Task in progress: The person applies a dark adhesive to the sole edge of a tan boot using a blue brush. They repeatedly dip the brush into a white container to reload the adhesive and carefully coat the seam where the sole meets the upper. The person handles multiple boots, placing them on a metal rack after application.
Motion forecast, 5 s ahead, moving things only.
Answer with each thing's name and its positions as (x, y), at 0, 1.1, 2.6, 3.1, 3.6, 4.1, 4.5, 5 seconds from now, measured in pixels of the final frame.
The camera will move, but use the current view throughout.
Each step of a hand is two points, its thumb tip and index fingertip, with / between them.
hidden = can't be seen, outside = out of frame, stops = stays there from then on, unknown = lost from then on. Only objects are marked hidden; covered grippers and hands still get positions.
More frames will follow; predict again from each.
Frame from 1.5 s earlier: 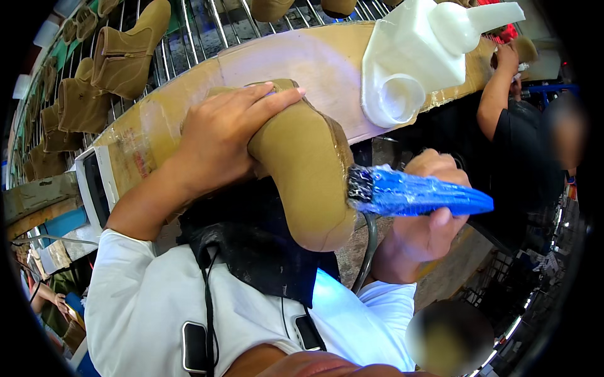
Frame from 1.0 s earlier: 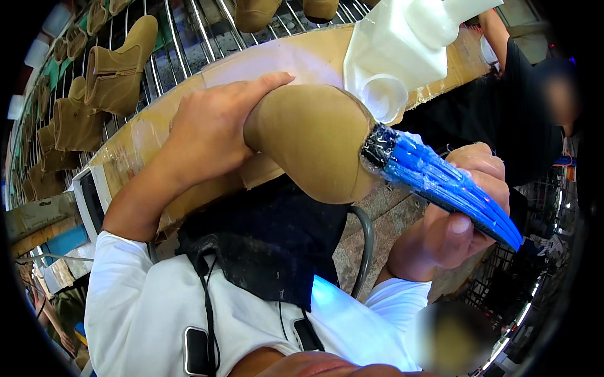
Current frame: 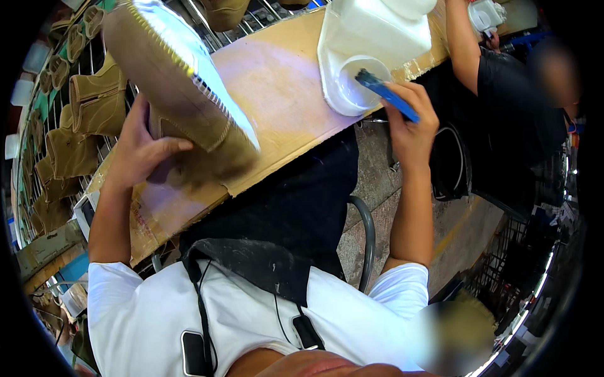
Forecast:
blue brush: (387, 94) (360, 121) (332, 224) (346, 186) (374, 100) (333, 136) (358, 189) (361, 222)
tan boot: (184, 99) (225, 180) (194, 210) (201, 202) (219, 181) (215, 178) (210, 174) (216, 178)
left hand: (190, 145)/(172, 83) (226, 232)/(211, 131) (197, 193)/(213, 115) (210, 190)/(220, 116) (198, 152)/(221, 118) (205, 145)/(224, 120) (191, 129)/(216, 119) (177, 118)/(215, 110)
right hand: (387, 99)/(391, 86) (387, 136)/(388, 96) (330, 249)/(345, 208) (336, 200)/(352, 163) (378, 104)/(377, 91) (348, 142)/(348, 121) (364, 214)/(365, 176) (361, 240)/(383, 208)

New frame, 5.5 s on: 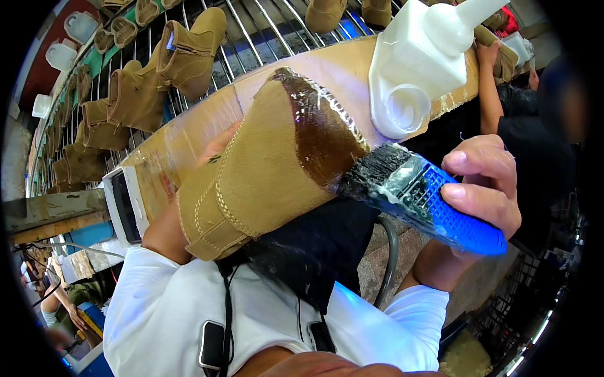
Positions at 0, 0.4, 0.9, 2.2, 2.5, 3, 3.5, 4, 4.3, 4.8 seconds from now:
blue brush: (425, 200) (418, 174) (337, 154) (461, 164) (455, 158) (447, 161) (461, 159) (447, 120) (413, 94) (413, 100)
tan boot: (269, 165) (256, 167) (268, 169) (273, 12) (291, 14) stops
tan boot: (191, 55) (191, 55) (191, 55) (191, 55) (191, 55) (216, 28) (237, 28) stops
tan boot: (137, 96) (137, 96) (137, 96) (137, 96) (137, 96) (137, 96) (147, 78) (162, 72) (151, 40) (266, 68)
left hand: (252, 110)/(295, 103) (261, 128)/(310, 116) (254, 124)/(305, 110) (296, 13)/(284, 6) outside (228, 51)/(213, 37) (205, 66)/(198, 34) (180, 64)/(170, 31) (169, 60)/(118, 11) (300, 116)/(242, 59)
right hand: (439, 220)/(448, 178) (443, 194)/(428, 153) (376, 139)/(355, 154) (470, 177)/(468, 165) (463, 169)/(460, 158) (460, 173)/(453, 159) (475, 175)/(462, 162) (440, 122)/(446, 120) (413, 104)/(422, 98) (407, 102)/(416, 99)

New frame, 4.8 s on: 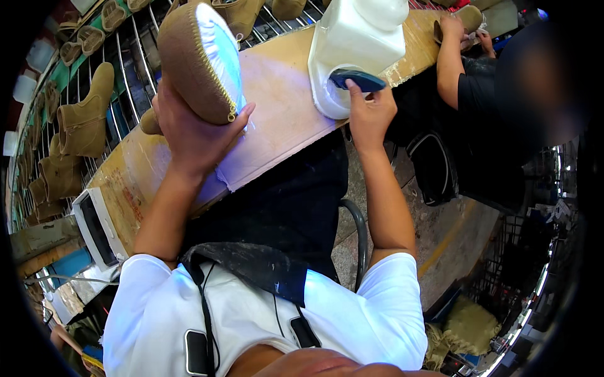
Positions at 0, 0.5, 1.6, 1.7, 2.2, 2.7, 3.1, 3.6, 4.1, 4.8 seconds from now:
blue brush: (357, 80) (371, 95) (284, 94) (286, 83) (293, 122) (294, 120) (299, 135) (312, 171) (327, 186) (320, 177)
tan boot: (198, 66) (188, 132) (220, 164) (220, 163) (224, 164) (223, 164) (222, 164) (222, 162) (228, 160) (234, 142)
left hand: (244, 110)/(184, 63) (197, 152)/(197, 105) (222, 165)/(227, 142) (223, 165)/(229, 143) (221, 162)/(230, 148) (222, 161)/(230, 145) (223, 161)/(231, 143) (225, 159)/(233, 135) (219, 154)/(241, 124) (221, 137)/(233, 98)
right hand: (351, 82)/(360, 78) (368, 96)/(373, 91) (292, 85)/(289, 86) (290, 76)/(290, 79) (295, 121)/(295, 115) (295, 121)/(297, 111) (300, 139)/(300, 125) (314, 182)/(311, 164) (332, 204)/(324, 178) (323, 208)/(336, 182)

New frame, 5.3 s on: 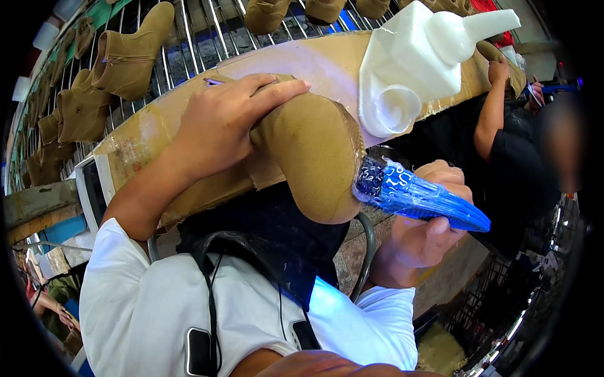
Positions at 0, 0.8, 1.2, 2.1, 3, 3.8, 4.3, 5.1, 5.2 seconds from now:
blue brush: (422, 195) (459, 150) (414, 118) (406, 117) (402, 198) (399, 218) (438, 133) (373, 150) (376, 164)
tan boot: (307, 151) (334, 78) (243, 94) (287, 165) (294, 161) (275, 170) (266, 157) (255, 161) (252, 160)
left hand: (262, 128)/(297, 87) (296, 101)/(319, 38) (231, 126)/(230, 67) (260, 215)/(278, 120) (283, 204)/(286, 103) (271, 167)/(284, 103) (259, 141)/(270, 101) (252, 125)/(263, 109) (247, 121)/(261, 108)
right hand: (443, 228)/(428, 190) (463, 166)/(477, 137) (415, 122)/(420, 114) (423, 119)/(421, 106) (412, 227)/(408, 195) (395, 243)/(406, 208) (435, 133)/(439, 130) (383, 156)/(384, 137) (383, 171)/(383, 152)

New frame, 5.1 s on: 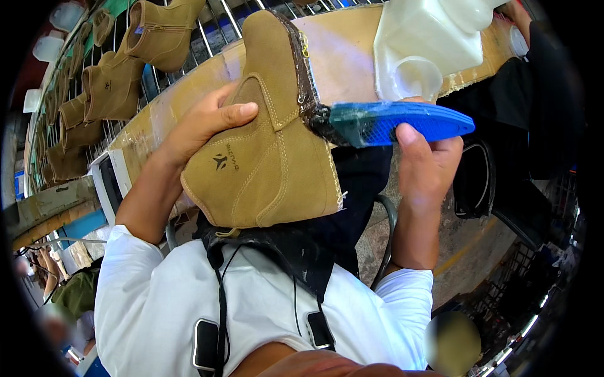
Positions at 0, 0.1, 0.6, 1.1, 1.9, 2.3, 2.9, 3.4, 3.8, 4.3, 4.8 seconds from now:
blue brush: (392, 124) (396, 139) (413, 195) (425, 194) (428, 155) (458, 103) (444, 165) (483, 117) (477, 151) (470, 132) (476, 134)
tan boot: (264, 141) (262, 141) (255, 144) hidden hidden hidden (253, 129) (242, 125) outside outside outside
tan boot: (162, 33) (162, 33) (162, 33) (162, 33) (162, 33) (162, 33) (162, 33) (162, 33) (162, 33) (162, 33) (177, 1)
left hand: (256, 104)/(272, 88) (250, 99)/(269, 86) (225, 81)/(261, 84) unknown
right hand: (402, 131)/(403, 109) (403, 148)/(402, 126) (409, 219)/(427, 182) (441, 221)/(456, 175) (447, 178)/(454, 139) (459, 126)/(466, 100) (458, 190)/(443, 144) (496, 131)/(495, 111) (487, 159)/(483, 145) (483, 143)/(477, 129) (488, 149)/(483, 137)

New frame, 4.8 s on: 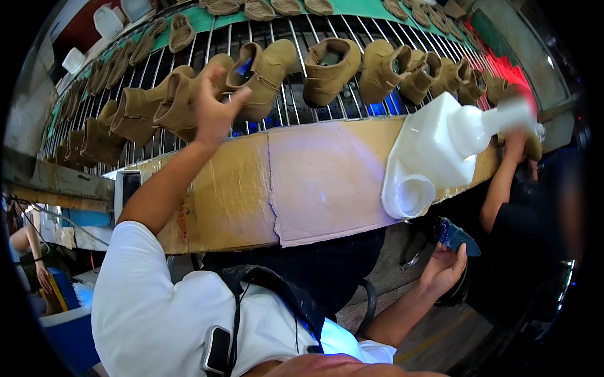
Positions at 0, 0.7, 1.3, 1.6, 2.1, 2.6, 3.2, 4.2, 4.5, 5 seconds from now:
blue brush: (457, 237) (453, 239) (448, 245) (451, 241) (443, 214) (410, 207) (416, 188) (432, 212) (416, 219) (362, 176)
tan boot: (260, 77) (319, 104) stops
tan boot: (184, 104) (184, 104) (201, 105) (195, 104) (351, 192) (322, 153) (310, 175) (303, 241) (298, 239) (293, 242)
left hand: (249, 88)/(227, 64) (268, 99)/(261, 66) (231, 93)/(219, 49) (227, 97)/(199, 29) (321, 194)/(270, 107) (303, 194)/(301, 155) (281, 192)/(290, 158) (288, 210)/(295, 188) (290, 219)/(299, 199) (289, 225)/(299, 209)
right hand: (465, 248)/(462, 239) (461, 247)/(456, 242) (459, 251)/(452, 250) (458, 248)/(454, 242) (439, 211)/(443, 211) (410, 214)/(419, 209) (413, 192)/(420, 188) (440, 207)/(438, 205) (425, 215)/(422, 213) (366, 173)/(362, 175)

